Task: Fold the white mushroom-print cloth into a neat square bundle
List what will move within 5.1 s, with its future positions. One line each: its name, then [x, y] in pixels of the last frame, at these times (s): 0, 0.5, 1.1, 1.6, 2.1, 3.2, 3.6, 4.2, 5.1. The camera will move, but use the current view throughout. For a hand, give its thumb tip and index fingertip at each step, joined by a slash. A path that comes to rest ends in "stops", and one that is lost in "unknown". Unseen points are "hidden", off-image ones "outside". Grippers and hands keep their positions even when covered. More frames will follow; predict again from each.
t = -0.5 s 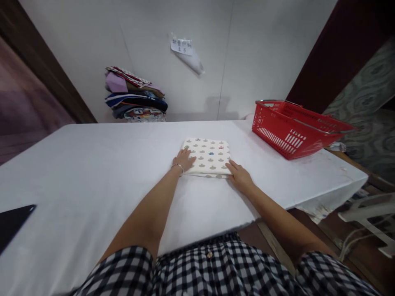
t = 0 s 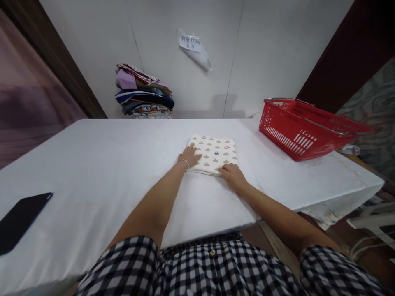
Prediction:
left hand: [201, 155]/[196, 148] [206, 157]/[204, 148] [211, 166]/[209, 156] stops
right hand: [224, 173]/[217, 171] [222, 175]/[216, 170] [220, 149]/[219, 146] [217, 147]/[221, 142] [204, 145]/[206, 139] unknown

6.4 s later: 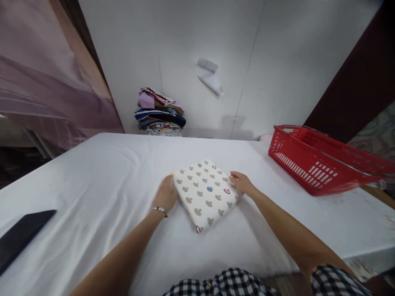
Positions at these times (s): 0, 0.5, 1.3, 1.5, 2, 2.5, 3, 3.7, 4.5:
white mushroom-print cloth: [206, 193] [206, 195] [204, 181] stops
left hand: [174, 189]/[174, 175] [180, 179]/[180, 179] [184, 173]/[175, 169] [184, 184]/[176, 178] [181, 190]/[176, 182] [186, 200]/[178, 191] [184, 195]/[179, 191] [183, 181]/[179, 180] [184, 179]/[180, 176]
right hand: [230, 178]/[230, 174] [214, 168]/[217, 170] [219, 164]/[218, 168] [222, 171]/[224, 170] [221, 182]/[225, 174] [214, 201]/[212, 188] [214, 201]/[211, 189] [214, 201]/[211, 190] [217, 164]/[219, 168]

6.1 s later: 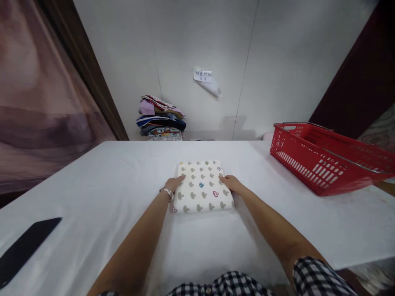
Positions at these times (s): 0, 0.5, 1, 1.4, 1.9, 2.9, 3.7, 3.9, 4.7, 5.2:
white mushroom-print cloth: [202, 186] [192, 174] [196, 183] [197, 193] [196, 193] [198, 194] [197, 201] stops
left hand: [186, 175]/[182, 181] [186, 153]/[184, 155] [212, 196]/[217, 192] [214, 208]/[219, 205] [217, 219]/[217, 207] [213, 208]/[207, 210] [214, 174]/[214, 176] stops
right hand: [219, 177]/[222, 183] [222, 180]/[221, 181] [238, 175]/[238, 175] [234, 178]/[231, 176] [227, 188]/[228, 188] [228, 196]/[232, 194] [227, 190]/[227, 185] [226, 189]/[226, 190] stops

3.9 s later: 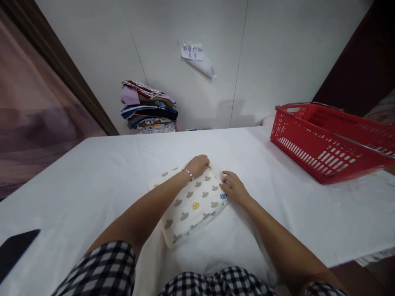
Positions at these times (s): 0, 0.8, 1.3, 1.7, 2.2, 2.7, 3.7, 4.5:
left hand: [207, 166]/[208, 167] [209, 168]/[209, 170] [206, 168]/[206, 169] [206, 167]/[208, 169] [206, 170]/[207, 171] [208, 170]/[205, 171] [209, 169]/[214, 169] [213, 169]/[216, 171]

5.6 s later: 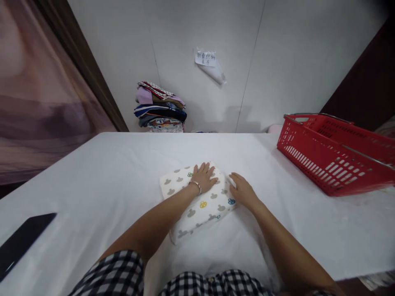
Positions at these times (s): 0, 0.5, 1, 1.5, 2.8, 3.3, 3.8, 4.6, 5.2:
white mushroom-print cloth: [197, 197] [197, 197] [197, 197] [197, 197] [199, 198] [197, 197] [186, 191] [183, 194] [180, 194]
left hand: [217, 178]/[214, 168] [206, 194]/[204, 183] [204, 207]/[204, 193] [195, 203]/[199, 195] [182, 188]/[179, 178] [172, 181]/[165, 169] [163, 190]/[164, 183] [149, 214]/[157, 203] [180, 202]/[182, 190]
right hand: [231, 185]/[227, 177] [214, 189]/[216, 176] [211, 161]/[211, 161] [214, 162]/[213, 163] [214, 176]/[217, 167] [227, 190]/[228, 183] [218, 209]/[216, 195] [213, 217]/[206, 211] [183, 193]/[185, 177]

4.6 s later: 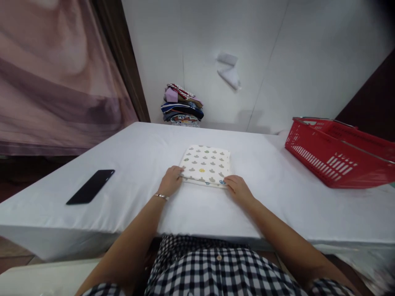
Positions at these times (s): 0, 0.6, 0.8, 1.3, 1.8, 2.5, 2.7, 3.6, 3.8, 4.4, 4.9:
left hand: [179, 177]/[184, 172] [201, 172]/[202, 165] [201, 173]/[202, 166] [200, 173]/[201, 166] [201, 174]/[201, 166] [193, 167]/[195, 167] [186, 165]/[186, 161] [183, 178]/[184, 167] [182, 174]/[184, 169] [186, 170]/[190, 162] [203, 182]/[204, 171]
right hand: [227, 185]/[221, 182] [206, 163]/[207, 154] [211, 161]/[217, 155] [213, 154]/[218, 149] [195, 150]/[198, 145] [205, 171]/[205, 165] [219, 185]/[216, 175] [228, 184]/[222, 177] [229, 183]/[223, 179] [227, 187]/[221, 180] [227, 164]/[230, 169]

